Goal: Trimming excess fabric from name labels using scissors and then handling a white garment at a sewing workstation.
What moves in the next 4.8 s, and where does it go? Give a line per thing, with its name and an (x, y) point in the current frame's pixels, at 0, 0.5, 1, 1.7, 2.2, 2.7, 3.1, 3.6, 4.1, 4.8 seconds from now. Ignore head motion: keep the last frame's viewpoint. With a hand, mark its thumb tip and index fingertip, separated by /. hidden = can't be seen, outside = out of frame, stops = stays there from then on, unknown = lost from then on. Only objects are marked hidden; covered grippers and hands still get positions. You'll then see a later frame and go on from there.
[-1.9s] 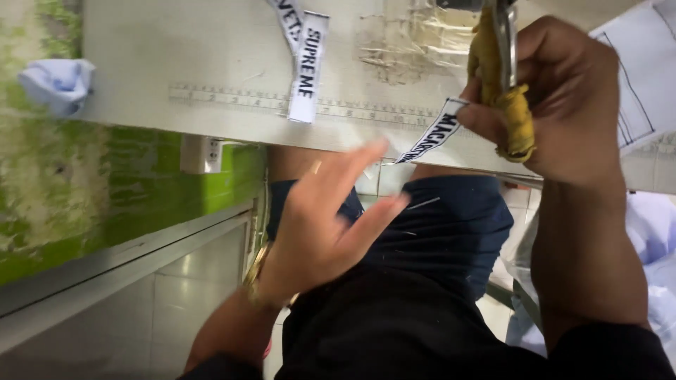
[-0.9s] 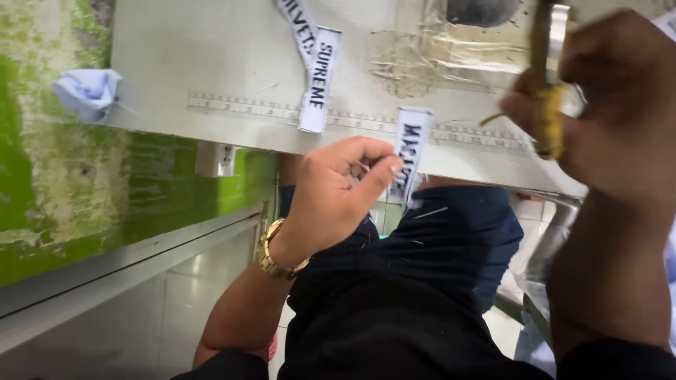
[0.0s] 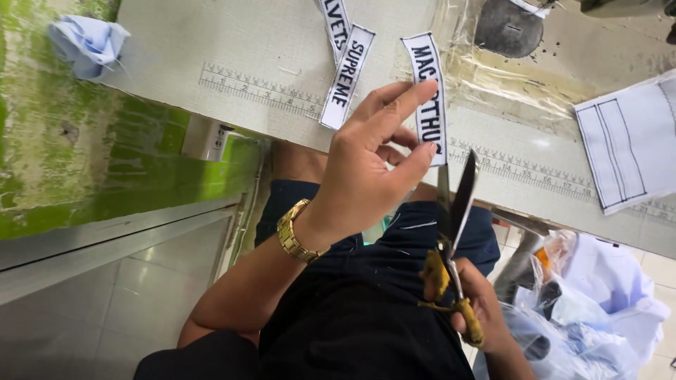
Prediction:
scissors with yellow-wrapped handles: (445, 249) (443, 225) (444, 219) (447, 209) (446, 203) (457, 197) (529, 193) (434, 268) (442, 258) (509, 216)
MACARTHUS name label: (428, 100) (436, 114) (441, 112) (445, 133) (448, 142) (452, 170) (426, 169) (412, 160) (422, 173) (429, 200)
left hand: (430, 149)/(430, 85) (432, 161)/(442, 112) (435, 161)/(444, 114) (440, 183)/(445, 121) (441, 187)/(443, 129) (446, 214)/(449, 159) (423, 192)/(427, 154) (402, 164)/(407, 132) (411, 180)/(412, 158) (416, 203)/(425, 181)
right hand: (456, 322)/(435, 282) (448, 300)/(435, 259) (440, 293)/(437, 260) (446, 290)/(440, 255) (429, 277)/(438, 256) (434, 279)/(442, 254) (500, 276)/(515, 257) (470, 345)/(428, 308) (490, 343)/(423, 297) (499, 309)/(491, 261)

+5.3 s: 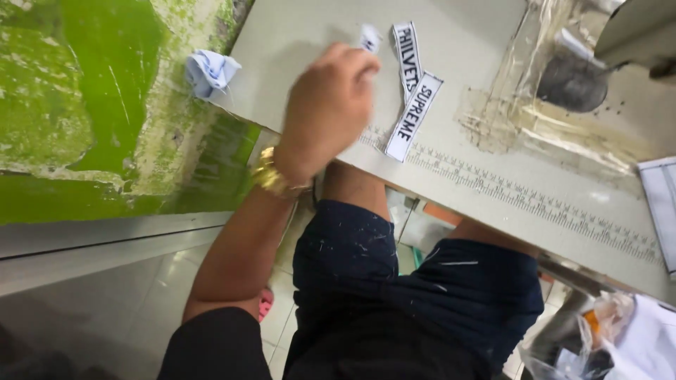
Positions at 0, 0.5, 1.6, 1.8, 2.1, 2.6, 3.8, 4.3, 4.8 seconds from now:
scissors with yellow-wrapped handles: (665, 244) outside outside outside outside outside outside outside outside
MACARTHUS name label: (368, 47) hidden (536, 96) (540, 100) (546, 116) (549, 99) hidden hidden hidden
SUPREME name label: (414, 117) (538, 179) (545, 120) (544, 126) (535, 147) (538, 130) (512, 120) (502, 134) (534, 164)
PHILVETS name label: (408, 61) hidden (567, 134) (568, 142) (564, 149) (557, 159) (505, 125) (522, 149) (539, 173)
white stitched fabric panel: (662, 211) (662, 211) (662, 211) (662, 211) (662, 211) (662, 211) (662, 211) (662, 211) (559, 169)
left hand: (374, 76)/(375, 76) (530, 173)/(535, 171) (561, 98)/(556, 39) (564, 105)/(559, 51) (579, 122)/(565, 124) (589, 98)/(568, 110) (569, 125)/(555, 129) (538, 146)/(534, 161) (517, 184)/(524, 200)

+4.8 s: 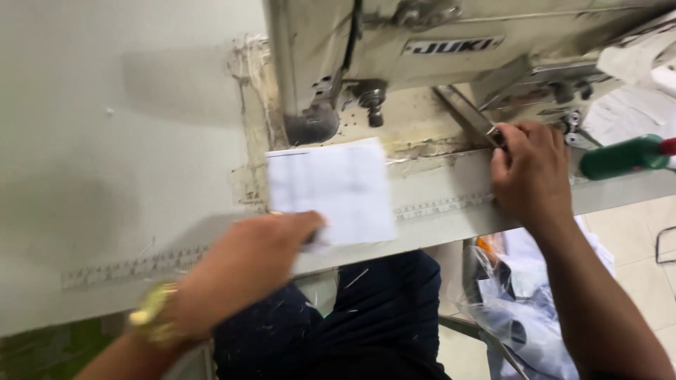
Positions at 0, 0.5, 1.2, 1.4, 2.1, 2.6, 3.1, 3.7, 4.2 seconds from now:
SUPREME name label: (299, 209) (337, 218) (538, 126) (538, 126) (538, 126) (538, 126) (538, 126) hidden hidden
PHILVETS name label: (313, 210) (336, 223) (489, 156) (528, 139) (528, 139) (528, 139) (528, 139) (528, 139) hidden
white stitched fabric panel: (330, 194) (311, 196) (320, 208) (326, 206) (343, 190) stops
thin white fabric scrap: hidden hidden hidden hidden (229, 97) (268, 331) hidden hidden hidden
clear plastic bag: (528, 317) (528, 317) (528, 317) (528, 317) (528, 317) (528, 317) (528, 317) (528, 317) (620, 284)
white shirt with CROWN label: hidden (549, 309) (549, 309) (549, 309) (549, 309) (549, 309) (549, 309) (549, 309) (600, 295)
left hand: (294, 237)/(312, 243) (381, 215)/(382, 189) (288, 221)/(313, 200) (283, 198)/(296, 179) (189, 88)/(203, 88) (246, 345)/(250, 320) (333, 331)/(329, 297) (323, 326)/(318, 299) (388, 310)/(387, 283)
right hand: (494, 153)/(496, 126) (363, 238)/(358, 234) (409, 190)/(412, 152) (329, 180)/(331, 130) (336, 166)/(337, 113) (343, 160)/(343, 114) (515, 289)/(526, 280) (539, 264)/(588, 261) outside/(661, 306)

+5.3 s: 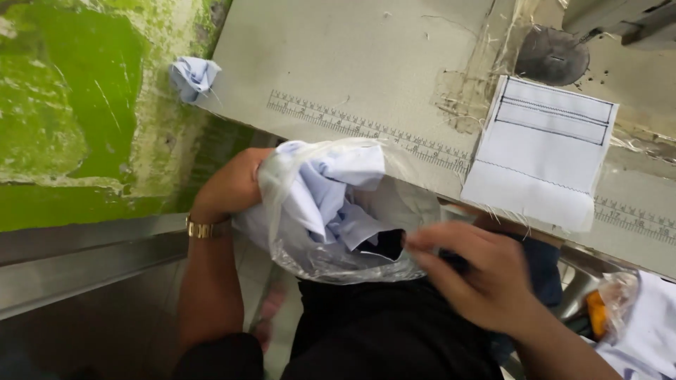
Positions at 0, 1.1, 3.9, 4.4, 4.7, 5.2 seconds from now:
clear plastic bag: (338, 211) (338, 91) (193, 222) (369, 283) (436, 273) (439, 244)
white shirt with CROWN label: (322, 198) (318, 97) hidden (411, 65) (399, 55) (369, 69)
left hand: (297, 185)/(302, 178) outside unknown
right hand: (414, 255)/(409, 233) (487, 36)/outside (218, 148)/(204, 86) (421, 273)/(417, 247) (510, 268)/(486, 282) (426, 178)/(426, 138)

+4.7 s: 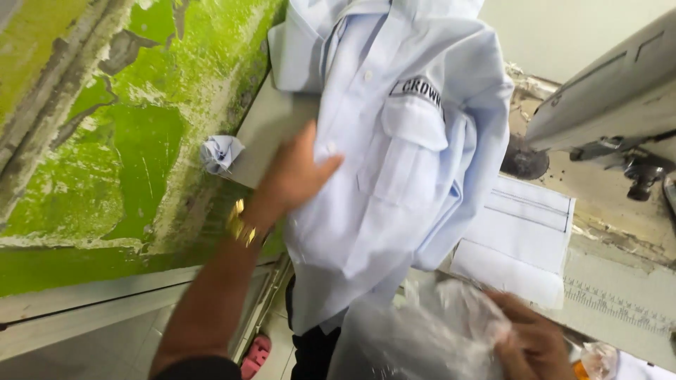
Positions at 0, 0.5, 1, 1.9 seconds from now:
clear plastic bag: (423, 332) (420, 293) (422, 294) (414, 265)
white shirt with CROWN label: (391, 148) (371, 168) (375, 146) (407, 125)
left hand: (344, 158)/(322, 133) (317, 268)/(301, 275) (385, 215)/(386, 188) (410, 147)/(417, 143)
right hand: (485, 333)/(466, 345) (413, 246)/(413, 211) (422, 246)/(421, 220) (454, 134)/(453, 138)

